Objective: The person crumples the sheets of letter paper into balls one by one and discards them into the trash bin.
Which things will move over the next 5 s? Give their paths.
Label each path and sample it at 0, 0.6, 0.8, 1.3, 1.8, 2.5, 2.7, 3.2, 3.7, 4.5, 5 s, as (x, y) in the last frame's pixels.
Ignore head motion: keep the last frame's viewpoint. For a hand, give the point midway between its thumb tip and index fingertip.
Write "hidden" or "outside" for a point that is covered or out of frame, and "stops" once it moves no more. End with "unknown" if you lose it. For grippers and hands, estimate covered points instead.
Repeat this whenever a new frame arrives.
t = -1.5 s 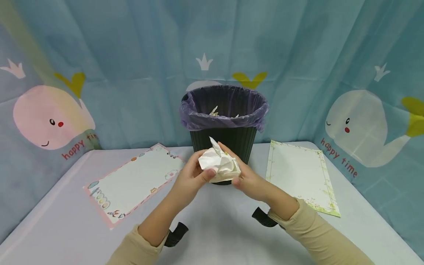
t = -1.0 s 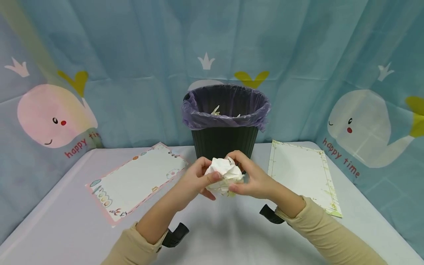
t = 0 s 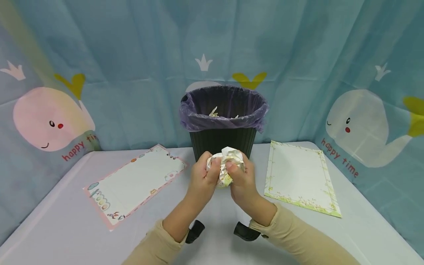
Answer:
green-bordered letter paper: (226, 165) (220, 160) (223, 169) (224, 165) (216, 161) (225, 171) (223, 172) (220, 162) (226, 172) (224, 171) (219, 167)
left hand: (214, 165) (212, 156) (216, 166) (210, 161) (210, 157) (216, 174) (215, 174) (213, 161) (220, 177) (217, 176) (213, 168)
right hand: (220, 162) (224, 158) (222, 169) (218, 166) (216, 166) (220, 175) (220, 175) (215, 168) (221, 178) (220, 178) (216, 172)

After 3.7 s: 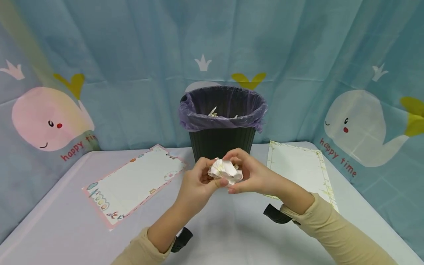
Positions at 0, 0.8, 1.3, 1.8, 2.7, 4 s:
green-bordered letter paper: (225, 172) (224, 170) (219, 166) (221, 163) (232, 167) (239, 174)
left hand: (219, 176) (216, 175) (213, 167) (208, 156) (194, 121) (173, 92)
right hand: (221, 177) (219, 178) (215, 171) (220, 168) (227, 168) (234, 177)

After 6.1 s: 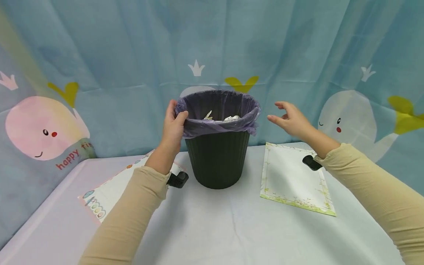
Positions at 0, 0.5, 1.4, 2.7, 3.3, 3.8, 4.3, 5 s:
pink-bordered letter paper: (119, 188) (119, 188) (119, 188) (119, 188) (124, 187) (127, 184) (143, 172) (121, 169)

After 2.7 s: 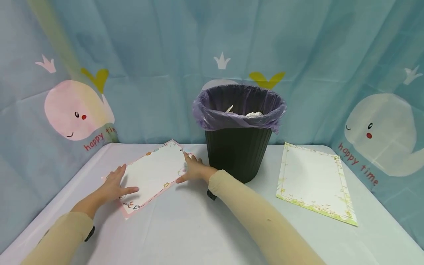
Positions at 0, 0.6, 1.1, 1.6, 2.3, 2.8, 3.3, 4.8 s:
pink-bordered letter paper: (152, 175) (153, 172) (156, 169) (173, 158) (156, 153) (194, 174) hidden (238, 160)
left hand: (125, 179) (126, 186) (137, 184) (166, 162) (149, 159) (168, 173) (161, 158) (205, 155)
right hand: (175, 167) (178, 168) (175, 167) (170, 178) (171, 177) (177, 172) (173, 182) (209, 165)

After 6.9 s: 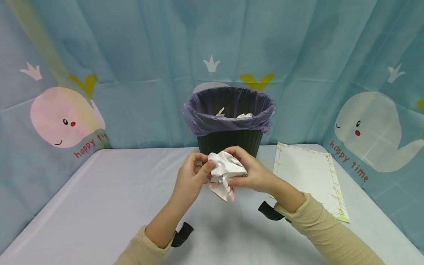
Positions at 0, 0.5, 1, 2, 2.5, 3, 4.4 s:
left hand: (209, 163) (218, 173) (216, 185) (217, 175) (213, 177) (217, 174) (217, 179)
right hand: (219, 168) (219, 163) (221, 182) (218, 166) (220, 177) (223, 170) (224, 179)

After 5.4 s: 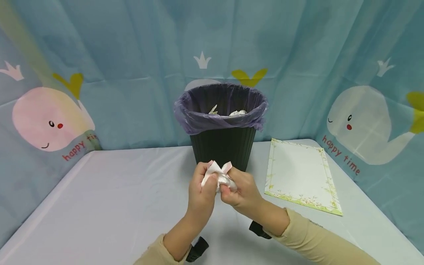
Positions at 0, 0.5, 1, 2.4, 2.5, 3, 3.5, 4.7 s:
pink-bordered letter paper: (219, 176) (222, 176) (218, 175) (222, 184) (223, 184) (224, 181) (238, 172) hidden
left hand: (213, 174) (217, 180) (215, 178) (215, 188) (214, 189) (215, 188) (180, 113) unknown
right hand: (216, 183) (222, 177) (217, 178) (219, 190) (219, 190) (218, 184) (232, 177) unknown

